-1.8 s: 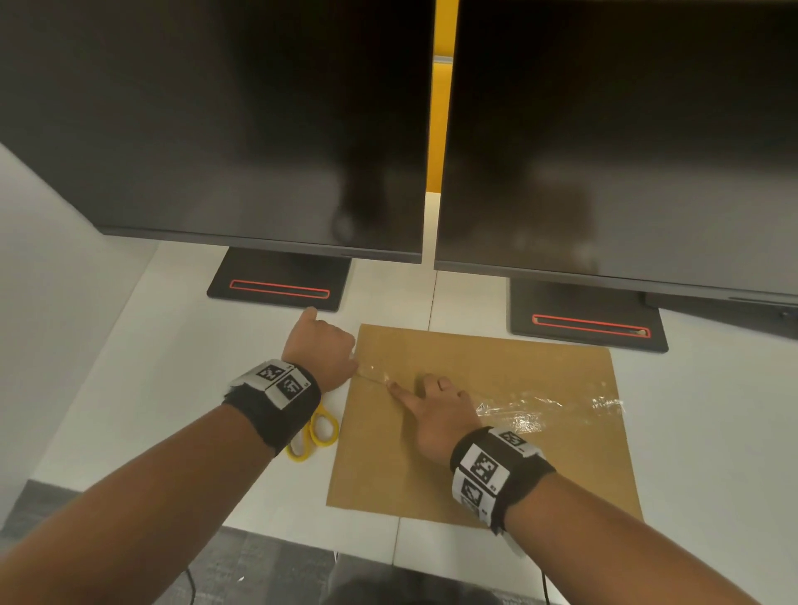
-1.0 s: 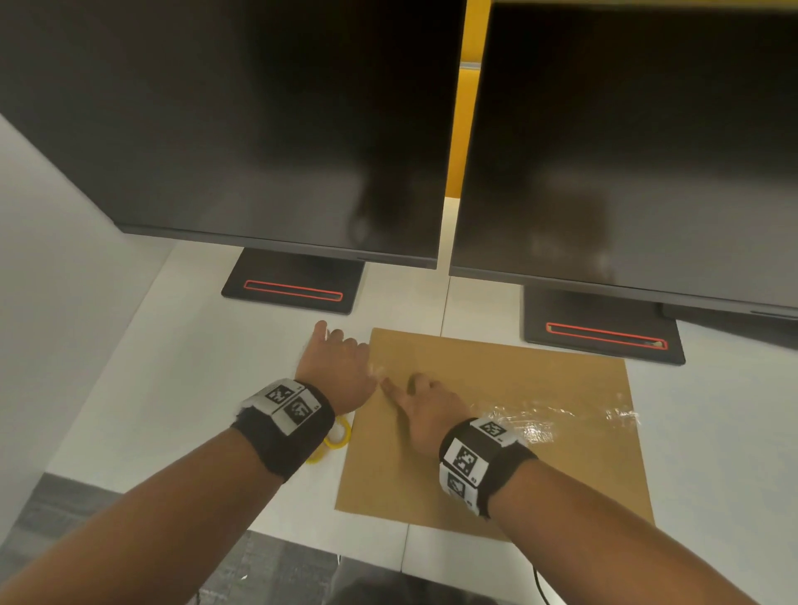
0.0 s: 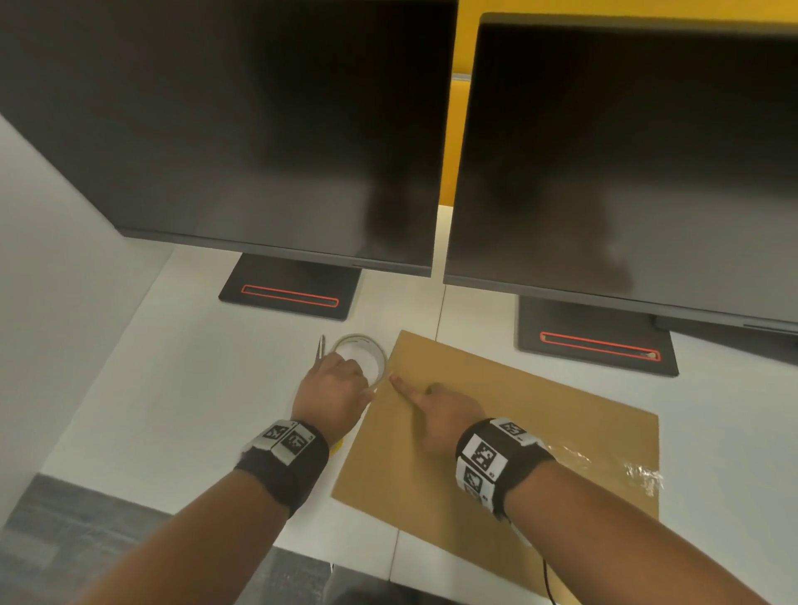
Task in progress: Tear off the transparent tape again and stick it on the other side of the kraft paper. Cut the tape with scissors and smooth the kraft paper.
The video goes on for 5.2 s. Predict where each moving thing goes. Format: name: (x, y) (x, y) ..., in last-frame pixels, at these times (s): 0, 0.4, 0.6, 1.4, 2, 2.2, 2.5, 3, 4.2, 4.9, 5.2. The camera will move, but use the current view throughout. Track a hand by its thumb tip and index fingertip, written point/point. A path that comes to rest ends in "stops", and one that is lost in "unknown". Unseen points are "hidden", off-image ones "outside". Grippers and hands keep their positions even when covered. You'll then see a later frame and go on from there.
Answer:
roll of transparent tape: (359, 361) (353, 367) (353, 367) (353, 367) (354, 363) (353, 365) (350, 364) (343, 363) (339, 360) (348, 349) (337, 357)
yellow-handled scissors: (320, 354) (320, 354) (306, 392) (372, 371) (446, 387) (435, 390) (440, 392) (449, 395) (421, 387) (419, 388) (420, 397)
left hand: (366, 402)/(351, 411) (351, 417)/(319, 367) (333, 415)/(306, 391) (395, 367)/(412, 351) (369, 394)/(367, 367) (375, 383)/(366, 380) (373, 390)/(359, 398) (370, 382)/(377, 354) (364, 379)/(377, 358) (354, 393)/(375, 374) (350, 391)/(363, 376)
right hand: (425, 436)/(389, 373) (432, 436)/(390, 378) (439, 433)/(391, 378) (394, 396)/(398, 372) (458, 409)/(450, 376) (445, 407)/(446, 376) (446, 407)/(444, 378) (464, 429)/(445, 385) (466, 425)/(431, 402) (457, 392)/(421, 371) (452, 408)/(421, 383)

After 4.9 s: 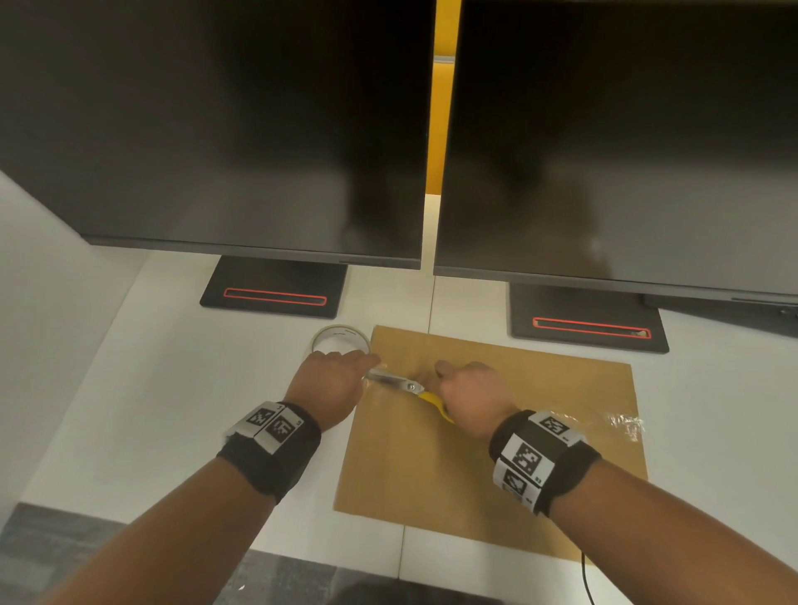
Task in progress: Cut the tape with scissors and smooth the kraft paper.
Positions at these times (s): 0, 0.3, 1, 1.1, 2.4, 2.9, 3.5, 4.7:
roll of transparent tape: (340, 348) (329, 357) (321, 364) (320, 363) (283, 362) (249, 371) (238, 372) (239, 362)
yellow-handled scissors: (423, 393) (425, 402) (419, 391) (419, 389) (422, 402) (388, 399) (330, 396) (302, 403)
left hand: (349, 393)/(370, 372) (345, 391)/(357, 375) (337, 397)/(345, 388) (341, 396)/(345, 388) (316, 365)/(317, 352) (285, 376)/(280, 356) (330, 385)/(324, 384) (272, 390)/(273, 347)
right hand: (454, 385)/(416, 365) (450, 401)/(417, 378) (455, 407)/(423, 391) (448, 383)/(415, 373) (429, 411)/(415, 382) (402, 416)/(391, 389) (330, 422)/(328, 399) (318, 417)/(314, 393)

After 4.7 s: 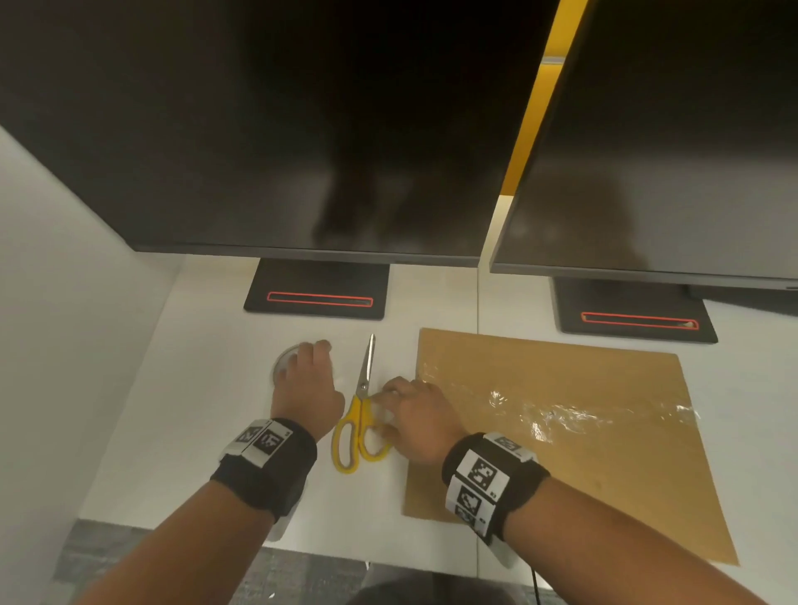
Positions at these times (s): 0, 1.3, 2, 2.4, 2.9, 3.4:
left hand: (330, 393)/(327, 351) (492, 422)/(448, 382) (565, 458)/(548, 404) (557, 463)/(571, 414) (543, 462)/(563, 412) (539, 457)/(567, 409)
right hand: (382, 419)/(372, 395) (516, 446)/(503, 400) (565, 462)/(552, 408) (629, 459)/(625, 399) (625, 460)/(638, 394) (625, 462)/(628, 401)

